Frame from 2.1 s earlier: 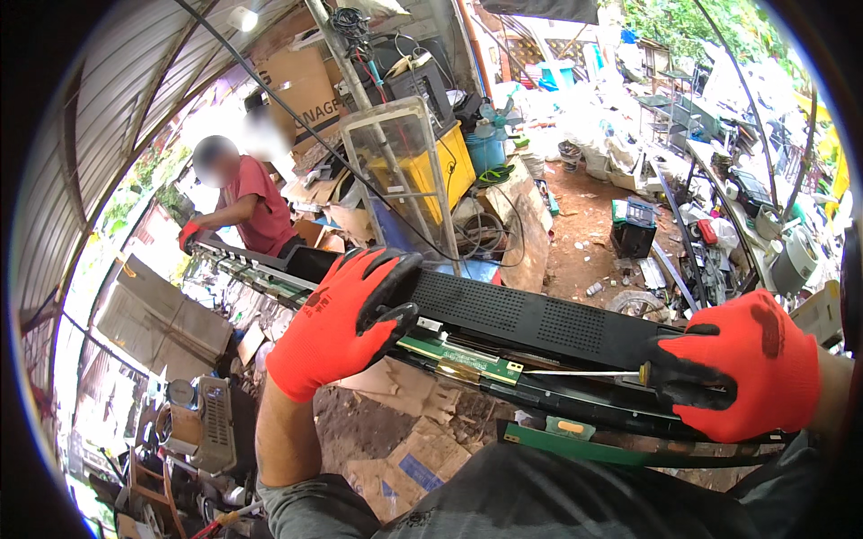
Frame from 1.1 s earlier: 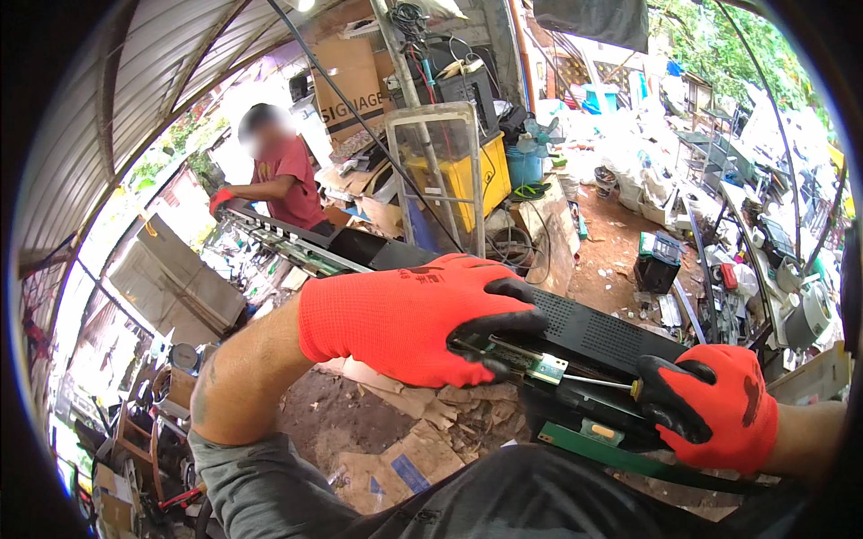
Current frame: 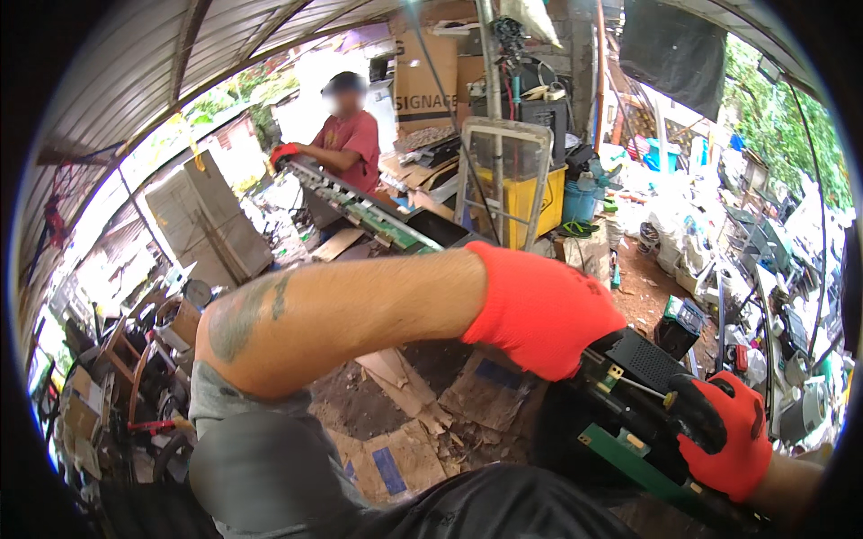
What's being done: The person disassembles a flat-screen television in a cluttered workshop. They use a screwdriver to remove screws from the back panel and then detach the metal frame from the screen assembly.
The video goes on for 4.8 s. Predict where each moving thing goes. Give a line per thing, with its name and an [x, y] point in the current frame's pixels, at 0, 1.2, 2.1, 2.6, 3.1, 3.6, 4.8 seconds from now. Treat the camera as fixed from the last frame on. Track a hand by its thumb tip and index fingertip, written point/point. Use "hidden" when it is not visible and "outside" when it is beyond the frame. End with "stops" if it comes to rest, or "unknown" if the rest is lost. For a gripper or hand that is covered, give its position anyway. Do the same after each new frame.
yellow-and-black screwdriver: [667, 399] [673, 372] hidden hidden [728, 402] [613, 432] [634, 467]
long green circuit board strip: [708, 512] [708, 512] [708, 512] [708, 512] [708, 512] [727, 484] [717, 521]
large flat-screen television: [519, 418] [512, 417] [531, 409] [534, 410] [544, 423] [547, 413] [537, 424]
left hand: [561, 364]/[579, 338] [515, 340]/[549, 310] [571, 356]/[607, 329] [557, 356]/[602, 336] [574, 345]/[610, 326] [575, 332]/[611, 312] [585, 355]/[625, 307]
right hand: [681, 443]/[685, 387] [692, 411]/[688, 366] [688, 381]/[722, 356] [692, 377]/[721, 361] [709, 424]/[746, 418] [623, 447]/[648, 409] [655, 475]/[665, 444]

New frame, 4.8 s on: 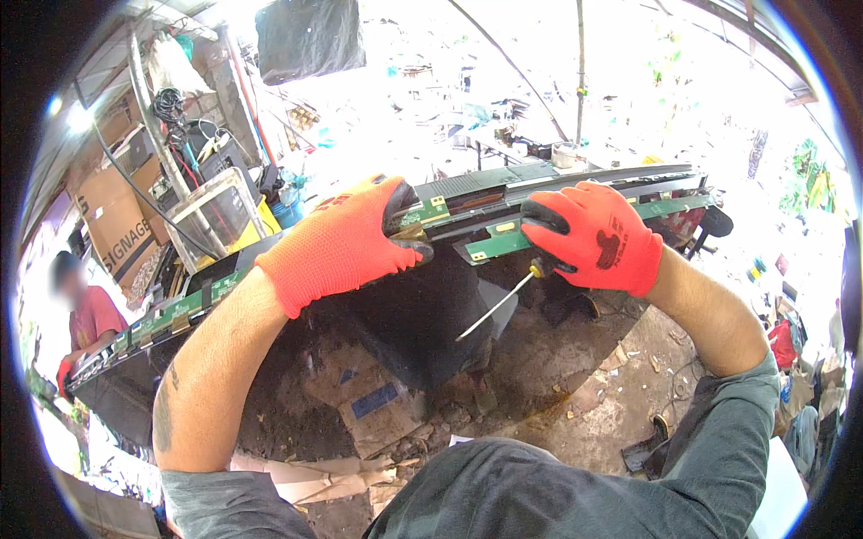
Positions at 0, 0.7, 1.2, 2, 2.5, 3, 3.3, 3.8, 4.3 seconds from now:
yellow-and-black screwdriver: [535, 271] [524, 273] [520, 290] [526, 289] [511, 277] [544, 252] [538, 238] [540, 237] [535, 228]
long green circuit board strip: [631, 216] [625, 213] [618, 212] [610, 204] [612, 218] [599, 206] [594, 204] [594, 202] [590, 194]
large flat-screen television: [438, 337] [438, 330] [448, 317] [442, 322] [445, 325] [428, 334] [423, 329] [428, 331] [441, 325]
left hand: [407, 252]/[398, 195] [414, 252]/[395, 185] [416, 252]/[399, 190] [414, 248]/[400, 187] [409, 246]/[395, 179] [415, 238]/[399, 172] [413, 232]/[402, 168] [431, 231]/[420, 171] [419, 226]/[415, 178]
right hand: [554, 258]/[533, 232] [552, 253]/[521, 236] [551, 268]/[525, 258] [550, 263]/[524, 260] [538, 276]/[517, 250] [522, 244]/[518, 242] [516, 224]/[506, 222] stops

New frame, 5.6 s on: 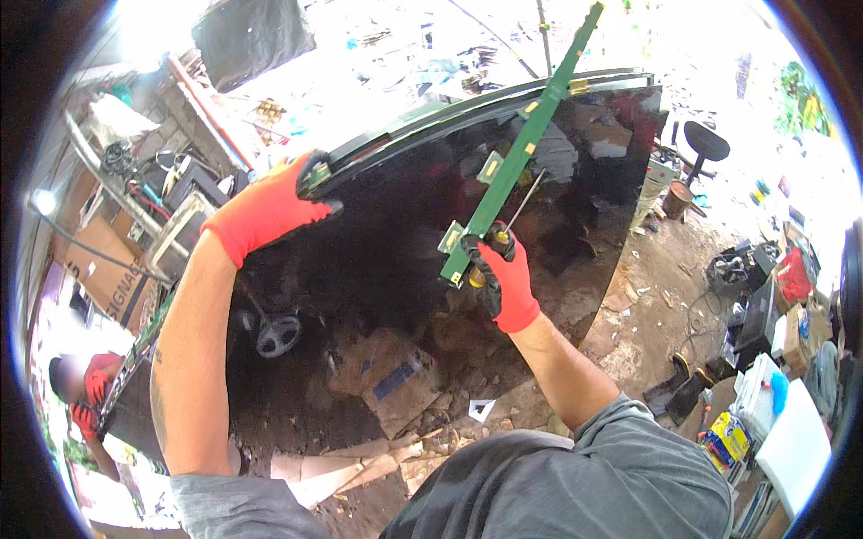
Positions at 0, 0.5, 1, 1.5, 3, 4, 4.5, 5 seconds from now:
yellow-and-black screwdriver: [503, 234] [545, 183] [555, 130] [573, 137] hidden [576, 206] [405, 106] [400, 112]
long green circuit board strip: [531, 132] [533, 122] [527, 119] [553, 125] [745, 451] hidden hidden hidden
large flat-screen television: [418, 296] [411, 295] [417, 302] [425, 306] [508, 244] [364, 295] [340, 295] [342, 295]
left hand: [332, 208]/[323, 159] [325, 212]/[312, 153] [323, 215]/[307, 153] [319, 215]/[307, 154] [355, 148]/[341, 112] [258, 221]/[260, 180] [255, 216]/[252, 192] [246, 215]/[253, 186]
right hand: [472, 244]/[475, 225] [528, 179]/[519, 172] [534, 119]/[532, 115] [549, 133]/[549, 125] [745, 451]/[748, 452] [562, 218]/[562, 189] [405, 116]/[395, 89] [398, 129]/[394, 106]

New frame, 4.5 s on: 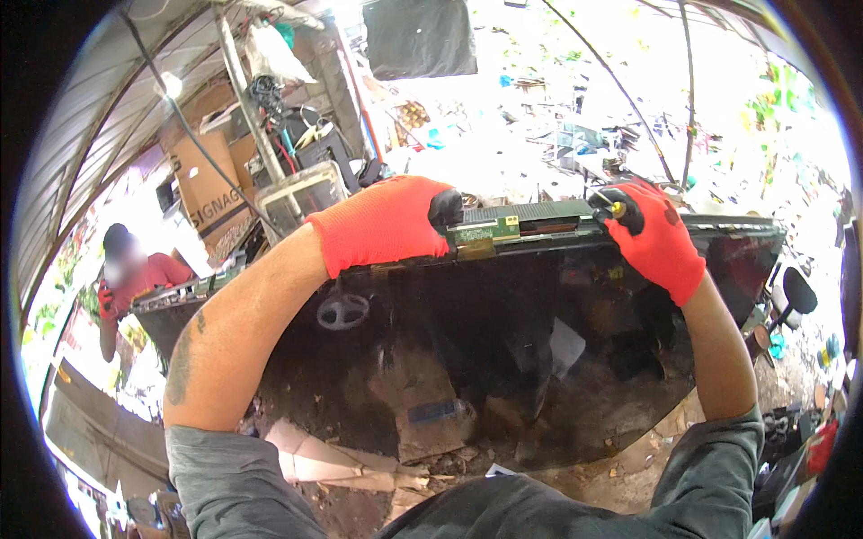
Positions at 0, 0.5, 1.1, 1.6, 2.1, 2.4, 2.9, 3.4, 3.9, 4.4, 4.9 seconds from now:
yellow-and-black screwdriver: [615, 209] [608, 212] [642, 211] [504, 202] [329, 212] [252, 225] [235, 255] [225, 271] [235, 264] [232, 239] [258, 251]
large flat-screen television: [492, 364] [496, 366] [446, 374] [352, 360] [271, 342] [273, 349] [255, 343] [248, 344] [245, 349] [256, 351] [260, 348]
left hand: [439, 247]/[442, 219] [432, 243]/[445, 214] [332, 226]/[330, 229] [227, 269]/[244, 260] [200, 299]/[210, 281] [201, 297]/[205, 286] [197, 300]/[201, 287] [201, 299]/[207, 287] stops
right hand: [612, 218]/[612, 187] [602, 229]/[603, 202] [646, 229]/[643, 200] unknown

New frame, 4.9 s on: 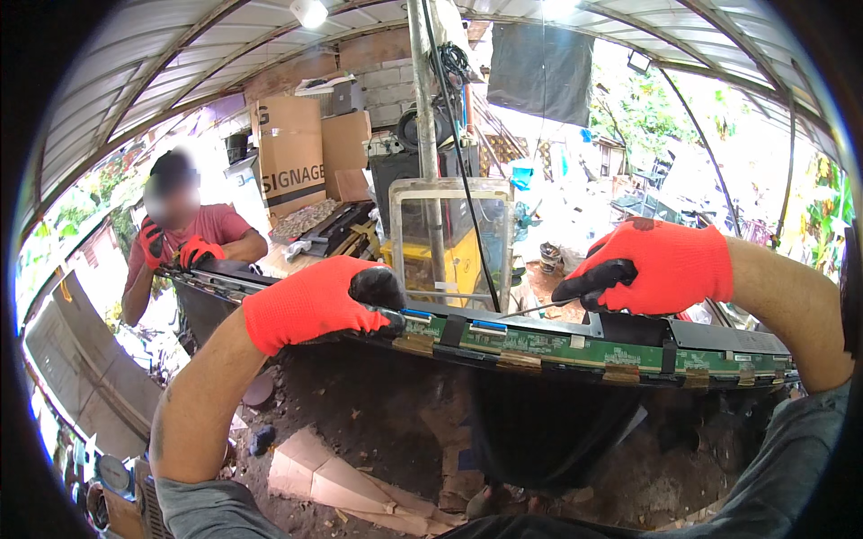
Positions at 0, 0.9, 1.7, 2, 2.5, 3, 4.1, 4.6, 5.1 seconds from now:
yellow-and-black screwdriver: [572, 300] [575, 310] [570, 317] [567, 321] [556, 326] [513, 292] [472, 315] [456, 313] [453, 321]
large flat-screen television: [526, 445] [524, 437] [520, 441] [514, 451] [514, 460] [512, 451] [497, 454] [496, 456] [496, 465]
left hand: [392, 325]/[394, 309] [389, 328]/[392, 313] [380, 332]/[387, 319] [380, 336]/[386, 322] [377, 341]/[382, 326] [372, 344]/[383, 324] [378, 346]/[385, 326] [374, 342]/[398, 318] [361, 351]/[390, 324]
right hand: [605, 306]/[568, 293] [594, 301]/[557, 310] [585, 310]/[559, 316] [575, 319]/[556, 334] [563, 318]/[536, 332] [538, 296]/[506, 301] [500, 318]/[463, 318] [486, 317]/[435, 316] [492, 321]/[440, 326]

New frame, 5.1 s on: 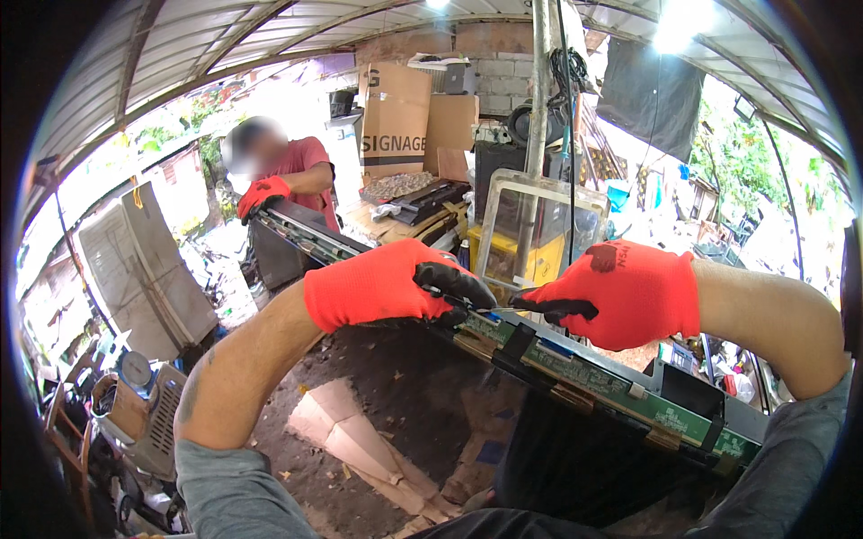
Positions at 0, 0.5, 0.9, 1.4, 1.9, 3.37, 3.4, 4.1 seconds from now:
yellow-and-black screwdriver: [539, 311] [552, 299] [492, 316] [525, 298] [564, 329] [716, 427] [717, 430] [753, 453]
large flat-screen television: [533, 458] [534, 470] [530, 477] [529, 473] [528, 470] [617, 512] [620, 515] [633, 518]
left hand: [447, 315]/[480, 299] [438, 331]/[467, 293] [428, 336]/[455, 289] [428, 331]/[455, 299] [421, 333]/[452, 312] [436, 351]/[489, 317] [446, 366]/[501, 329] [502, 367]/[521, 347]
right hand: [575, 321]/[527, 312] [542, 331]/[505, 299] [497, 345]/[453, 310] [514, 316]/[489, 302] [571, 371]/[519, 336] [705, 453]/[700, 434] [705, 451]/[702, 431] [727, 494]/[731, 462]

